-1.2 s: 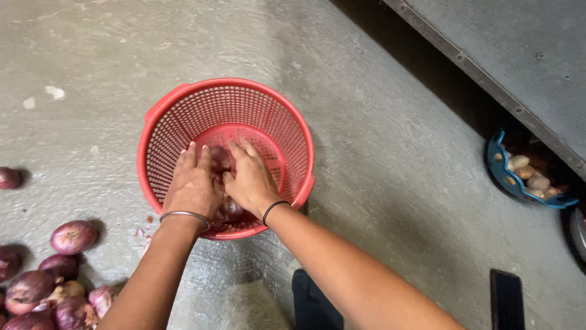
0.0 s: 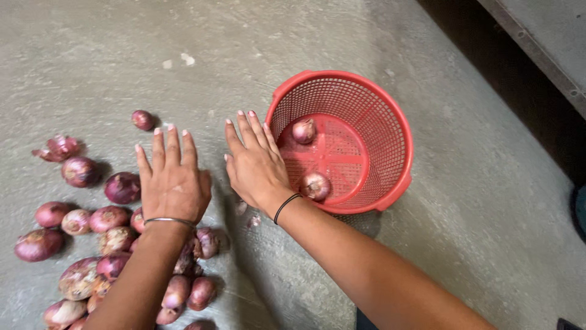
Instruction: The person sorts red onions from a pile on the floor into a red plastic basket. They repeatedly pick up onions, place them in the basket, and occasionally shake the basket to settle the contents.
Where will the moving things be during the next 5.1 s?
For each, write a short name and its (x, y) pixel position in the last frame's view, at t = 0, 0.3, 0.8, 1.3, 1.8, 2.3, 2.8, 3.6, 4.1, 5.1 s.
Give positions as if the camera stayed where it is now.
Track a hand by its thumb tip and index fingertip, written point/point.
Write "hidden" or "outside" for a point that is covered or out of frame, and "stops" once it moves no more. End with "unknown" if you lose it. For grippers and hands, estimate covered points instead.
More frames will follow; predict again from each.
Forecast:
small dark red onion: hidden hidden (173, 203) (173, 203) (192, 199) (221, 201) (233, 201) (223, 200) (227, 181) (284, 134)
left hand: (202, 172)/(184, 132) (180, 180)/(162, 147) (168, 210)/(148, 179) (178, 218)/(164, 191) (194, 213)/(189, 186) (223, 198)/(219, 184) (219, 190)/(221, 185) (216, 189)/(223, 188) (215, 205)/(218, 160) (270, 159)/(267, 125)
right hand: (229, 158)/(229, 122) (217, 176)/(213, 142) (193, 217)/(182, 186) (192, 225)/(182, 196) (197, 203)/(205, 180) (218, 219)/(219, 185) (227, 219)/(230, 185) (222, 219)/(222, 181) (223, 197)/(228, 164) (283, 148)/(290, 123)

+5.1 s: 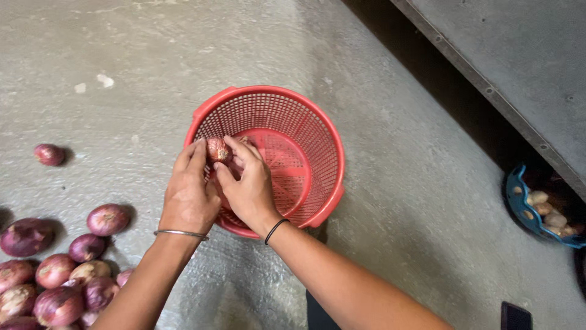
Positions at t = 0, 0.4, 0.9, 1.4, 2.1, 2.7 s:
small dark red onion: (217, 150) (237, 160) (242, 168) (244, 170) (248, 174) (248, 174)
left hand: (207, 179)/(200, 141) (234, 191)/(226, 148) (245, 188)/(239, 165) (247, 188)/(231, 147) (180, 173)/(156, 133) (132, 224)/(91, 185)
right hand: (220, 165)/(227, 137) (243, 166)/(242, 150) (250, 174)/(245, 165) (247, 164)/(240, 146) (185, 174)/(167, 137) (148, 220)/(128, 185)

